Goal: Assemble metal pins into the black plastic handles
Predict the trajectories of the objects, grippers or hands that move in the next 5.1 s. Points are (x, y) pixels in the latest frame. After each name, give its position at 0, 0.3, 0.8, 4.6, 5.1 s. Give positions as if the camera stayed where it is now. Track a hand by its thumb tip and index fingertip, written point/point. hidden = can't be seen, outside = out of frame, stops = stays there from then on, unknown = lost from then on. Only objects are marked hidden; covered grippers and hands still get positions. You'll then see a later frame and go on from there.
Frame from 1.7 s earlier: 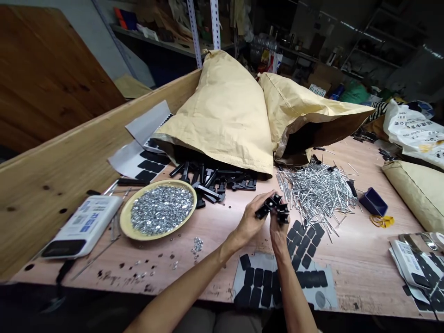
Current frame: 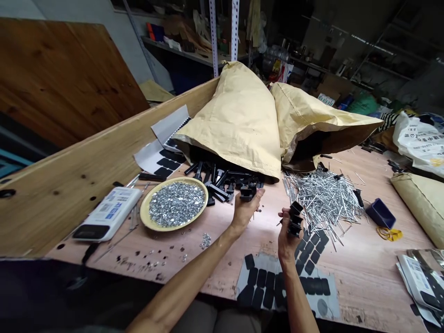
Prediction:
bunch of black plastic handles with pins: (295, 220) (281, 207) (266, 207) (265, 216) (265, 216)
left hand: (266, 191)/(261, 197) (266, 196)/(260, 201) (262, 196)/(260, 196) outside outside/(262, 322)
right hand: (285, 214)/(287, 212) (272, 207)/(273, 210) (265, 211)/(263, 208) outside outside

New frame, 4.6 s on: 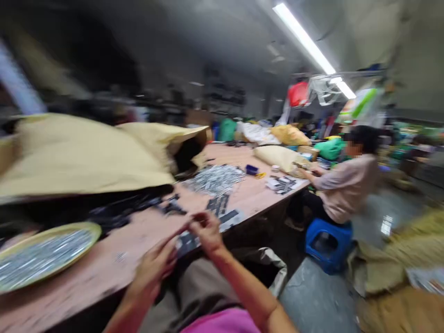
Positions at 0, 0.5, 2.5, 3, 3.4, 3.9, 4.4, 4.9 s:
black plastic handle with pin: (173, 242) (165, 231) (171, 225) (178, 222) (180, 224) (177, 224) (181, 224) (182, 222)
left hand: (182, 232)/(185, 230) (170, 221)/(182, 220) (175, 221)/(185, 228) unknown
right hand: (182, 221)/(188, 219) (176, 215)/(184, 211) (175, 217)/(174, 223) (177, 220)/(175, 220) (184, 221)/(181, 222) (183, 216)/(178, 220) (185, 216)/(185, 221) (185, 208)/(191, 221)

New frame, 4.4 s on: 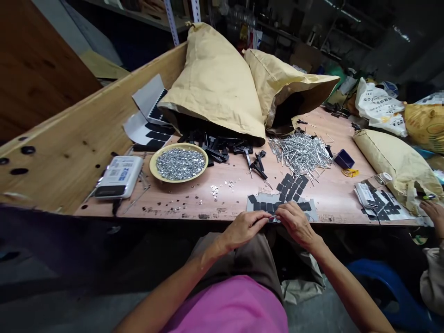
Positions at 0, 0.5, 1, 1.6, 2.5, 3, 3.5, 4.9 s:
black plastic handle with pin: (268, 218) (268, 213) (264, 210) (272, 224) (288, 230) (283, 229) (276, 241) hidden
left hand: (268, 220)/(276, 221) (267, 214)/(274, 214) (267, 206)/(270, 208) (273, 222)/(275, 221) (234, 198)/(237, 192) (233, 197)/(235, 191) (247, 194)/(251, 189) (232, 189)/(235, 187)
right hand: (277, 216)/(272, 216) (280, 206)/(274, 213) (279, 199)/(278, 207) (278, 226)/(271, 233) (278, 230)/(272, 239) (268, 229)/(265, 237) (276, 237)/(271, 246) (239, 178)/(237, 179)

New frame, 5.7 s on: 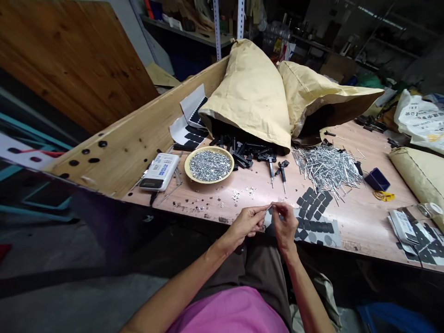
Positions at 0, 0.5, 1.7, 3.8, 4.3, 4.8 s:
black plastic handle with pin: (257, 218) (252, 236) (273, 230) (299, 256) (280, 254) (277, 259)
black plastic handle with pin: hidden hidden hidden hidden (265, 208) (248, 215)
left hand: (271, 211)/(273, 206) (276, 226)/(280, 224) (283, 227)/(286, 231) unknown
right hand: (274, 207)/(275, 206) (280, 219)/(277, 220) (287, 220)/(282, 227) (298, 251)/(289, 256) (288, 248)/(286, 256) (282, 245)/(280, 251)

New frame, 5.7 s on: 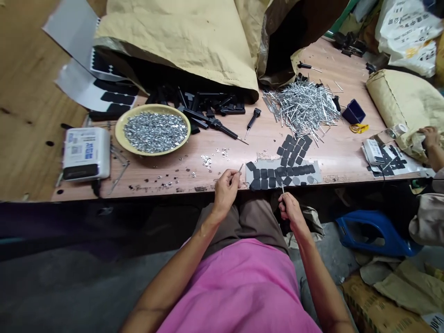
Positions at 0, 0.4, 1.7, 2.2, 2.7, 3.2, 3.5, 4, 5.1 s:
black plastic handle with pin: (233, 179) (224, 182) (228, 182) (235, 195) (235, 205) (243, 199) (245, 197) (247, 200) (254, 194)
left hand: (238, 173)/(239, 176) (233, 174)/(234, 173) (239, 173)/(244, 169) (252, 180)/(257, 175) (258, 187)/(261, 186) (262, 184)/(265, 184) (265, 185)/(268, 182) (264, 189)/(269, 188) (264, 187)/(270, 184)
right hand: (282, 195)/(280, 201) (303, 198)/(306, 195) (242, 165)/(250, 161) (256, 172)/(262, 169) (259, 181)/(257, 180) (265, 176)/(258, 178) (267, 177)/(261, 179) (267, 183)/(265, 185) (269, 182)/(266, 184)

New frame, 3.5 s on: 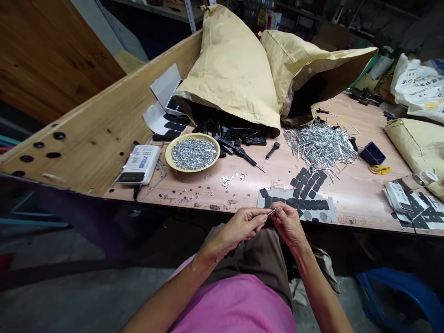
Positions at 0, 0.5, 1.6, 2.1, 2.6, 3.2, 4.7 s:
black plastic handle with pin: (253, 226) (254, 229) (262, 224) (263, 228) (264, 229) (265, 230) (270, 235)
left hand: (274, 216)/(277, 213) (272, 220)/(278, 220) (273, 219)/(279, 216) (275, 226)/(280, 229) (278, 224)/(281, 227) (282, 224)/(284, 226) (287, 229)/(285, 236)
right hand: (277, 208)/(271, 209) (277, 214)/(274, 216) (278, 214)/(275, 215) (281, 222)/(275, 223) (281, 221)/(278, 225) (284, 221)/(278, 220) (287, 227)/(282, 226)

